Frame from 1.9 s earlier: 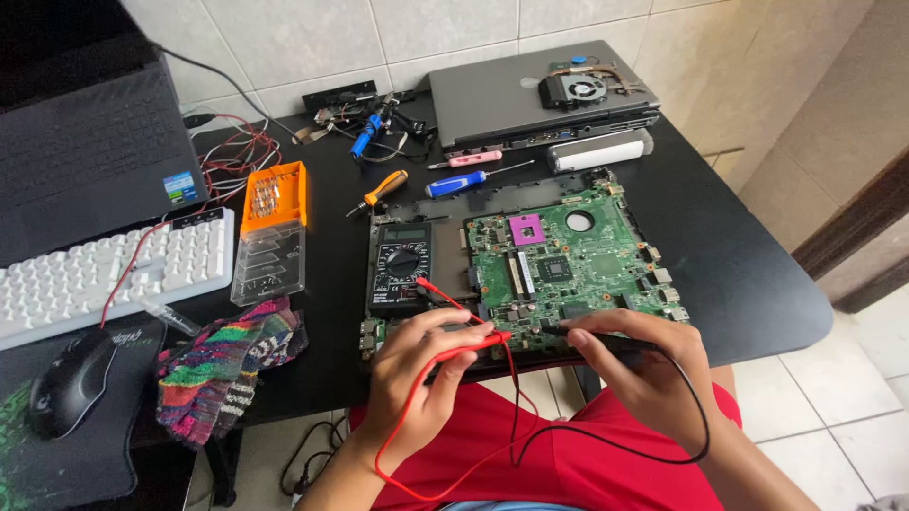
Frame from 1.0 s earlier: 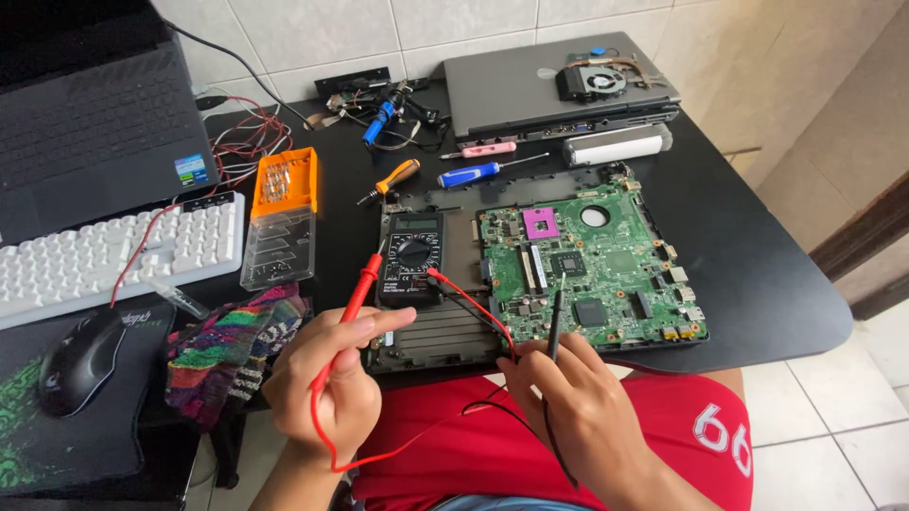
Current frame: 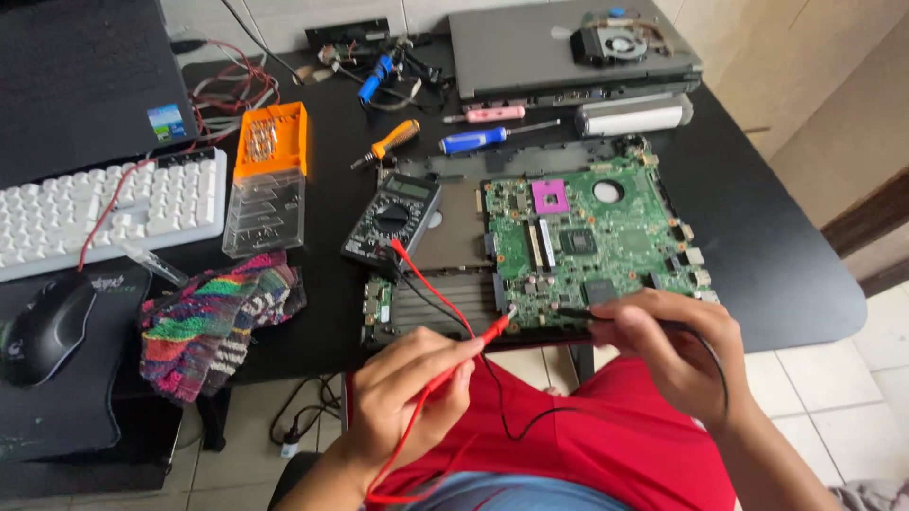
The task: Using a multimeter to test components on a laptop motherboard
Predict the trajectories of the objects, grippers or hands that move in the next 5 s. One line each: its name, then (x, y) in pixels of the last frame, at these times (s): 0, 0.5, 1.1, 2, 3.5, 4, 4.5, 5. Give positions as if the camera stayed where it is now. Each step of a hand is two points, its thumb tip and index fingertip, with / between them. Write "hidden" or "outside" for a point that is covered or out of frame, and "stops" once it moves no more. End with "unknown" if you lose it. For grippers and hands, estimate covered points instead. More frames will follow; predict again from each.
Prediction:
left hand: (466, 360)/(481, 343) (484, 366)/(491, 345) stops
right hand: (622, 312)/(597, 316) (586, 330)/(580, 316) stops

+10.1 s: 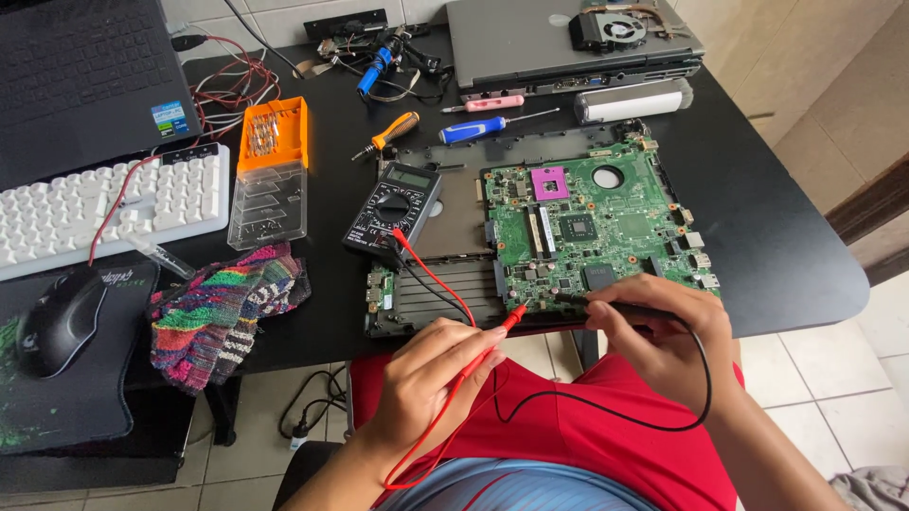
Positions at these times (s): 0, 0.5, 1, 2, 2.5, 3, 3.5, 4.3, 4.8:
red multimeter probe: (500, 334) (503, 331) (504, 332) (504, 333) (504, 332) (503, 332) (430, 301) (439, 300) (544, 295)
black multimeter probe: (611, 307) (608, 306) (607, 306) (605, 301) (606, 298) (606, 297) (670, 298) (635, 268) (867, 242)
left hand: (500, 354)/(501, 331) (500, 353)/(503, 333) (501, 354)/(504, 330) (501, 356)/(505, 333) (504, 356)/(505, 333) (500, 356)/(504, 336) (433, 309)/(440, 291) (437, 313)/(443, 296) (538, 313)/(546, 293)
right hand: (595, 306)/(595, 309) (593, 305)/(591, 312) (590, 307)/(588, 309) (589, 303)/(587, 303) (590, 304)/(589, 301) (591, 302)/(587, 301) (652, 284)/(625, 261) (621, 318)/(612, 291) outside/(834, 204)

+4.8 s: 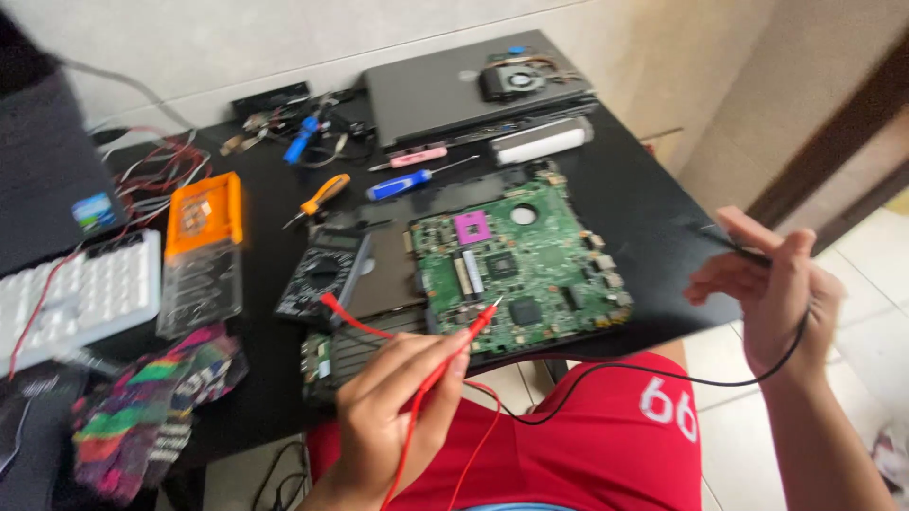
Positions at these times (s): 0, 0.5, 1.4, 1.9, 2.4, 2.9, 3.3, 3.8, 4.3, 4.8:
red multimeter probe: (463, 338) (568, 313) (600, 307) stops
black multimeter probe: (750, 254) (704, 252) (701, 275) (686, 281) stops
left hand: (460, 356)/(464, 337) (571, 324)/(579, 300) (601, 320)/(608, 300) stops
right hand: (802, 231)/(722, 222) (695, 254)/(684, 245) (689, 273)/(675, 275) (676, 279)/(660, 277) (677, 275)/(659, 275) (676, 266)/(657, 269) (675, 265)/(656, 270) (675, 264)/(656, 267) (673, 268)/(657, 274) (675, 264)/(653, 274)

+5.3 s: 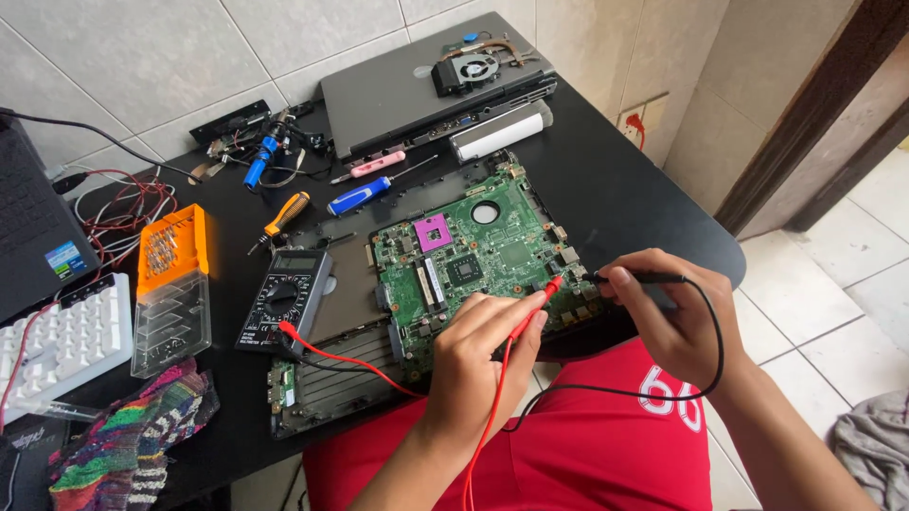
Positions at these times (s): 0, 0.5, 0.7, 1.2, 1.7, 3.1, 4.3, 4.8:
red multimeter probe: (537, 307) (537, 313) (538, 319) (545, 325) stops
black multimeter probe: (632, 277) (664, 262) (670, 262) (659, 261) stops
left hand: (540, 317)/(545, 295) (540, 320)/(543, 303) (540, 325)/(548, 310) (545, 332)/(552, 317) stops
right hand: (618, 272)/(604, 279) (665, 250)/(645, 264) (661, 249)/(641, 270) (645, 249)/(631, 273) stops

